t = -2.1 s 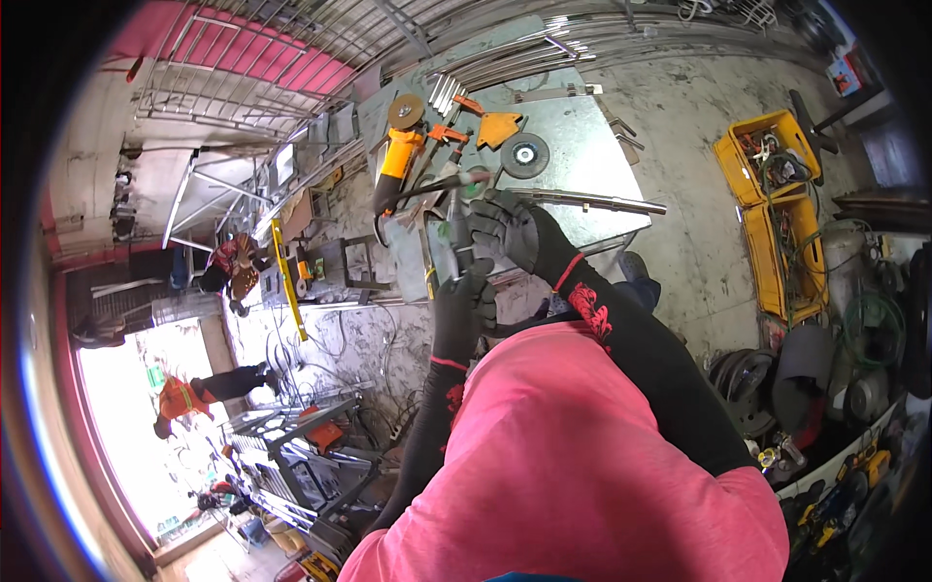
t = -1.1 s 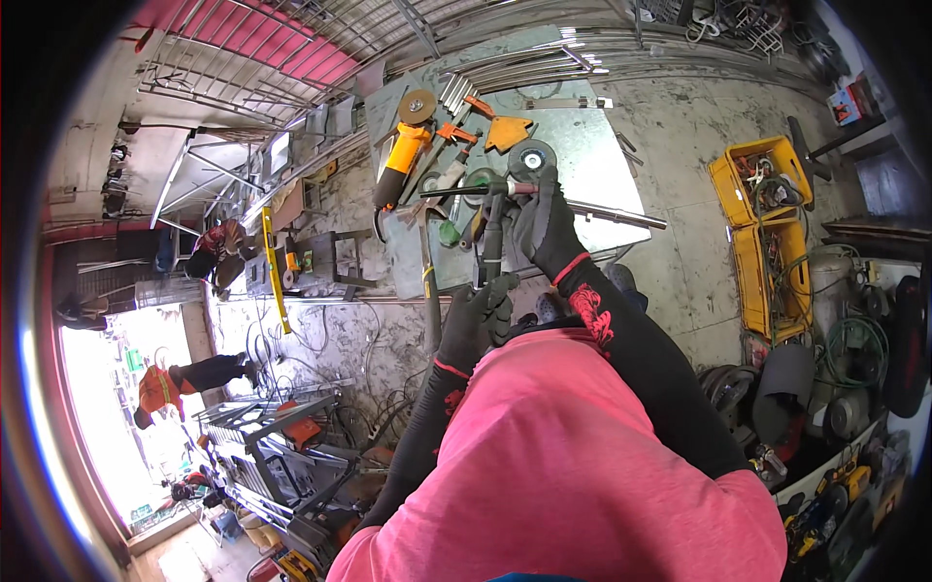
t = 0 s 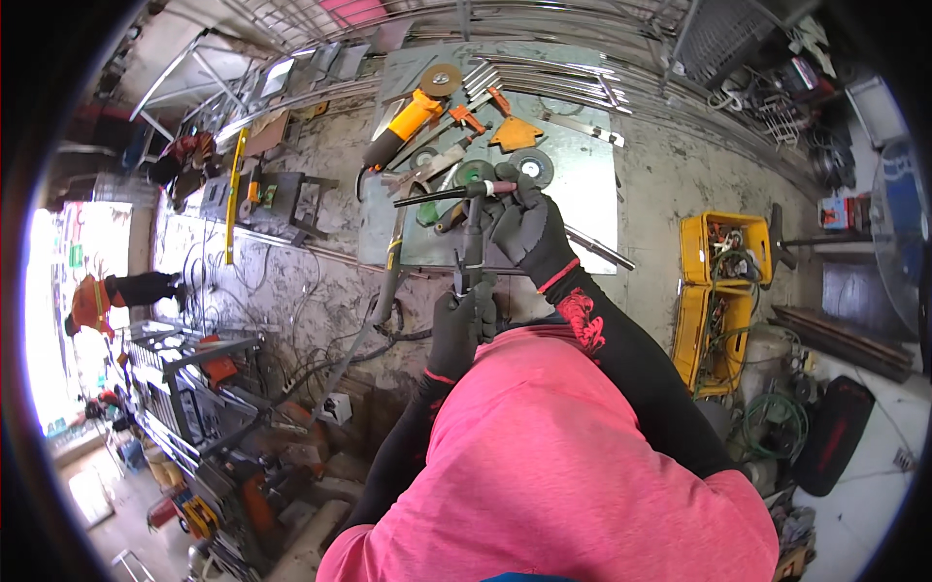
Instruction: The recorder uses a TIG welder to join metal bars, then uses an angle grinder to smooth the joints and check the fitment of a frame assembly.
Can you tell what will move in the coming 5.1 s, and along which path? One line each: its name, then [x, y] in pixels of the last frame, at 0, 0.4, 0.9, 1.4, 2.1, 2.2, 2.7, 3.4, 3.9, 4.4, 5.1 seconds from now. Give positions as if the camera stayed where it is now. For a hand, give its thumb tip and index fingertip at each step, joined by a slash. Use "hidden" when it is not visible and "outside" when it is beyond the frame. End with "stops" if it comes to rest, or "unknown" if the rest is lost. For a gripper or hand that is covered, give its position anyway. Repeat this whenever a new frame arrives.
black TIG welding torch with pink nozzle: [475, 227] [461, 228] [482, 288] [464, 304] [510, 340] [510, 345] [493, 338] [423, 407] [475, 333] hidden hidden
thin tungsten electrode rod: hidden hidden hidden hidden [566, 155] [577, 153] [508, 313] hidden hidden hidden hidden
left hand: [477, 286]/[491, 288] [473, 293]/[484, 288] [472, 324]/[476, 315] [468, 325]/[478, 332] [506, 336]/[512, 337] [503, 343]/[511, 341] [471, 355]/[489, 354] [418, 427]/[399, 408] [464, 351]/[459, 345] [493, 273]/[488, 274] [359, 370]/[353, 363]
right hand: [532, 172]/[502, 166] [518, 158]/[488, 148] [485, 216]/[461, 226] [462, 242]/[441, 238] [577, 141]/[563, 129] [589, 141]/[575, 128] [538, 312]/[523, 318] [459, 418]/[450, 415] [577, 315]/[576, 317] [653, 355]/[652, 354] [623, 292]/[615, 283]

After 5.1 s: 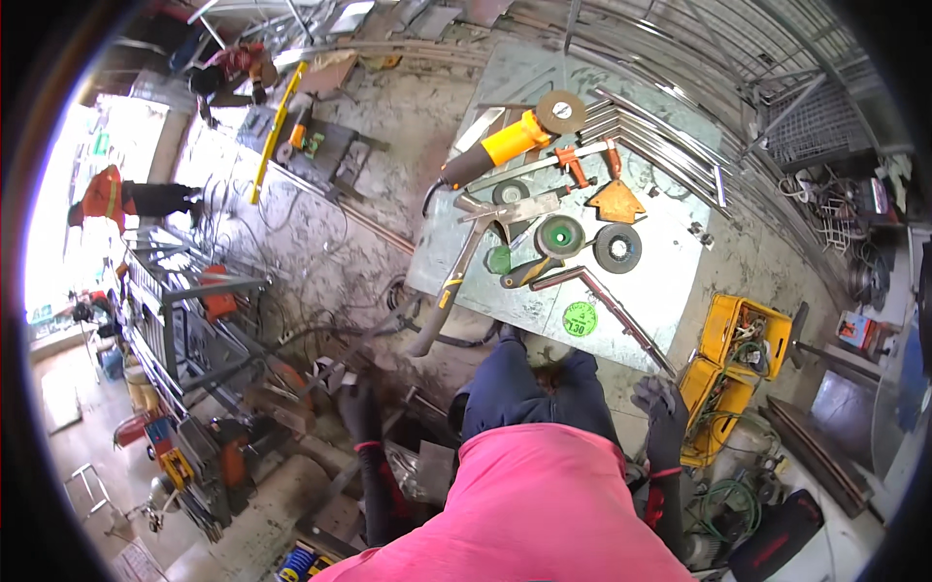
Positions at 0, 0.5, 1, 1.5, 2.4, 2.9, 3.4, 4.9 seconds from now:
yellow and black angle grinder: [505, 144] [519, 134] [426, 179] [414, 375] [633, 331] [605, 332] [589, 324] [561, 311]
left hand: [377, 380]/[371, 369] [511, 163]/[497, 139] [434, 201]/[413, 195] [426, 385]/[430, 368] [590, 398]/[579, 368] [586, 383]/[575, 344] [587, 362]/[570, 319] [548, 334]/[537, 311]
right hand: [658, 395]/[654, 380] [646, 436]/[642, 420] [661, 443]/[663, 427] [574, 340]/[553, 327] [656, 303]/[635, 294] [622, 310]/[608, 310] [569, 336]/[574, 322] [661, 319]/[658, 305]

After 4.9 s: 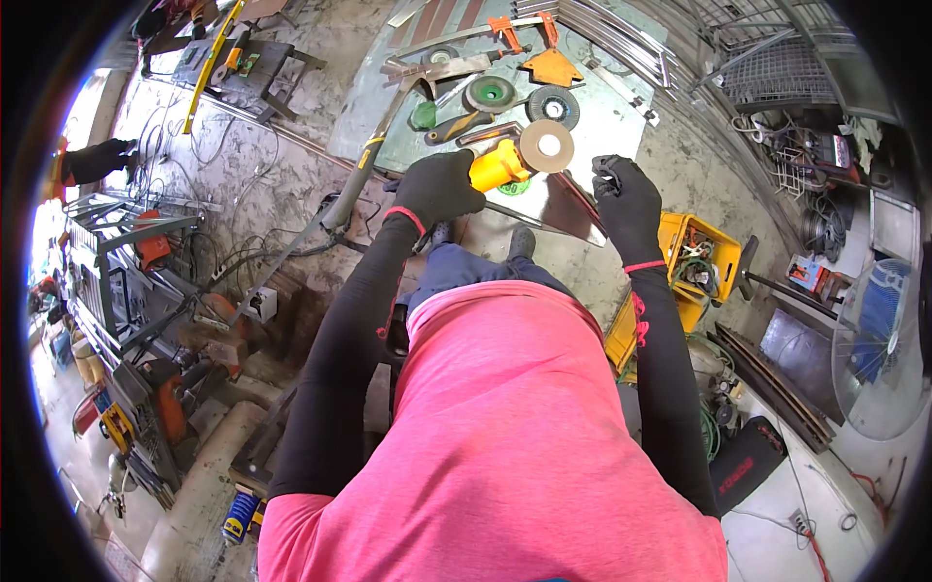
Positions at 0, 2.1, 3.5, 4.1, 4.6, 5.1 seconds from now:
thin tungsten electrode rod: [599, 178] [584, 157] stops
right hand: [603, 180]/[600, 165] [596, 160]/[592, 151] [598, 162]/[591, 150] [594, 160]/[589, 151] [595, 161]/[589, 149] [603, 162]/[593, 149]

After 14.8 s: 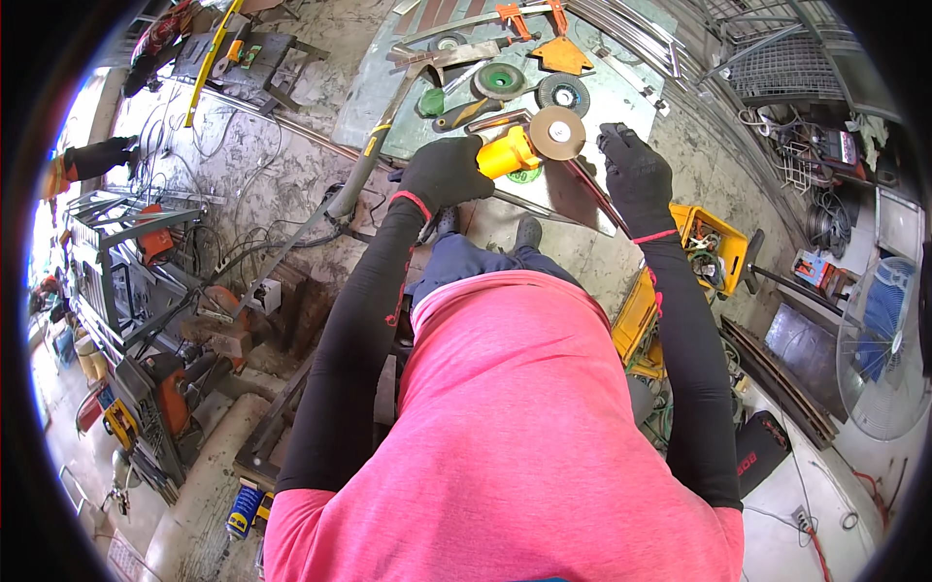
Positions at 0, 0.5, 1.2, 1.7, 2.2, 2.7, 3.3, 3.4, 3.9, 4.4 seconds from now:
thin tungsten electrode rod: [593, 143] [592, 141] [610, 133] hidden hidden hidden [669, 181] [658, 185] [659, 172] [642, 161]
right hand: [610, 148]/[601, 132] [610, 148]/[601, 130] [626, 143]/[615, 120] [669, 177]/[657, 137] [663, 179]/[662, 141] [705, 195]/[699, 171] [676, 190]/[671, 151] [670, 186]/[656, 154] [677, 182]/[663, 155] [631, 161]/[632, 142]

